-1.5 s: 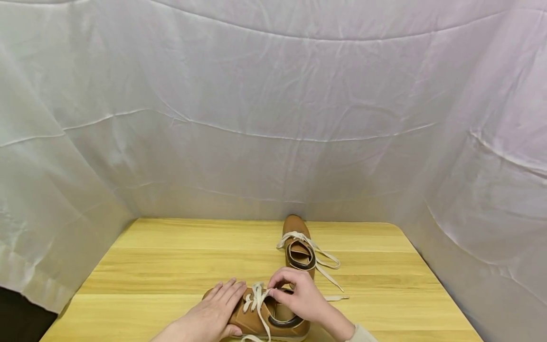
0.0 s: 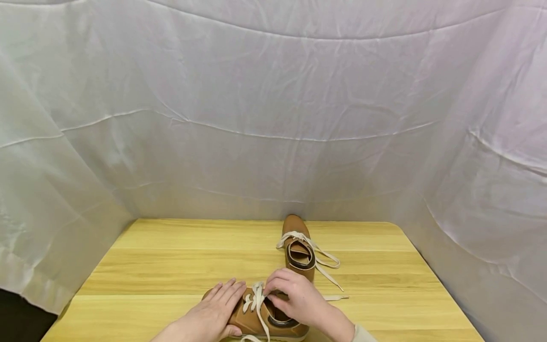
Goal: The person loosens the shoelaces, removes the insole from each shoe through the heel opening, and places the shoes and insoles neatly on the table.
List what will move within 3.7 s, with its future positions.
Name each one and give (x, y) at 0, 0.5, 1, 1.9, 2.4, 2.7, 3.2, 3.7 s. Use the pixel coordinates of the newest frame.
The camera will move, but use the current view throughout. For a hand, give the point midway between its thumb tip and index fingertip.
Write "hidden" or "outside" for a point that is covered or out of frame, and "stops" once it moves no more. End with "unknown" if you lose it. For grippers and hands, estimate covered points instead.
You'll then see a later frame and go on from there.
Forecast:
right hand: (266, 296) (269, 292) (276, 281) (268, 288) (269, 294) (271, 290) (279, 280) (287, 276)

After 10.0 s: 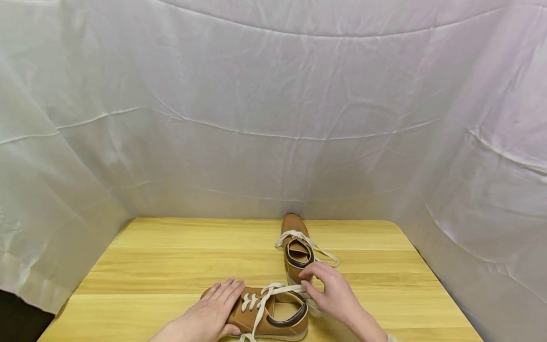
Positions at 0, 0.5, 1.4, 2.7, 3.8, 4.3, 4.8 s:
right hand: (302, 281) (282, 286) (276, 294) (308, 284) (296, 285) (276, 295) (275, 297)

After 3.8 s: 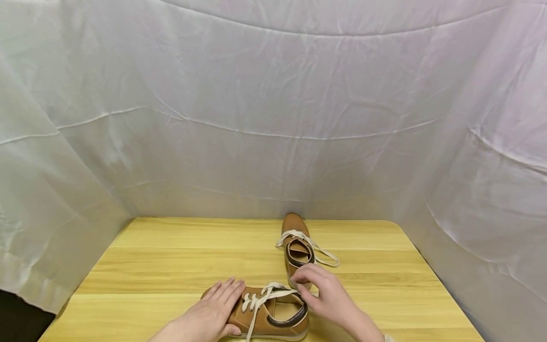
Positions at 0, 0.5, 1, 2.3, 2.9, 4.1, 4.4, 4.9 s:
right hand: (296, 285) (276, 295) (276, 297) (301, 285) (301, 290) (274, 297) (278, 295) (290, 288)

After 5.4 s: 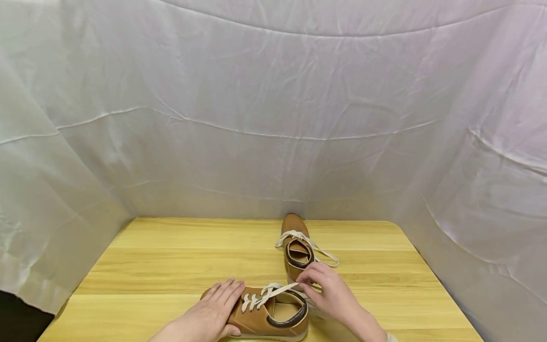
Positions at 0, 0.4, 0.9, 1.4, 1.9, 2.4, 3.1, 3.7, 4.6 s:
brown leather shoe: (256, 313) (256, 312) (255, 313) (255, 313) (256, 313) (256, 313) (261, 304) (254, 299) (252, 298)
cream shoelace: (269, 294) (285, 291) (296, 292) (304, 298) (302, 298) (302, 298) (272, 287) (262, 284) (255, 279)
right hand: (300, 284) (310, 278) (328, 277) (335, 292) (314, 274) (286, 291) (286, 297) (267, 299) (260, 289)

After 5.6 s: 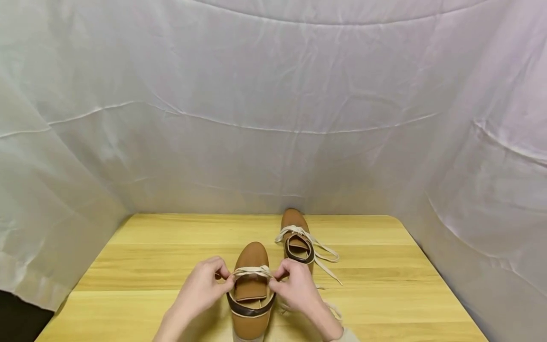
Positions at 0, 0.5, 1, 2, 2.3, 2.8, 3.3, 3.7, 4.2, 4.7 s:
brown leather shoe: (251, 294) (250, 293) (252, 294) (252, 294) (251, 295) (254, 297) (256, 307) stops
cream shoelace: (253, 272) (252, 271) (254, 273) (258, 272) (257, 272) (256, 276) (252, 287) stops
left hand: (232, 280) (227, 281) (238, 288) (247, 284) (248, 286) (244, 291) (245, 312) (245, 314) (244, 302) (244, 305)
right hand: (276, 281) (277, 280) (270, 284) (265, 299) (266, 299) (275, 295) (282, 284) (285, 280) (281, 289) (281, 296)

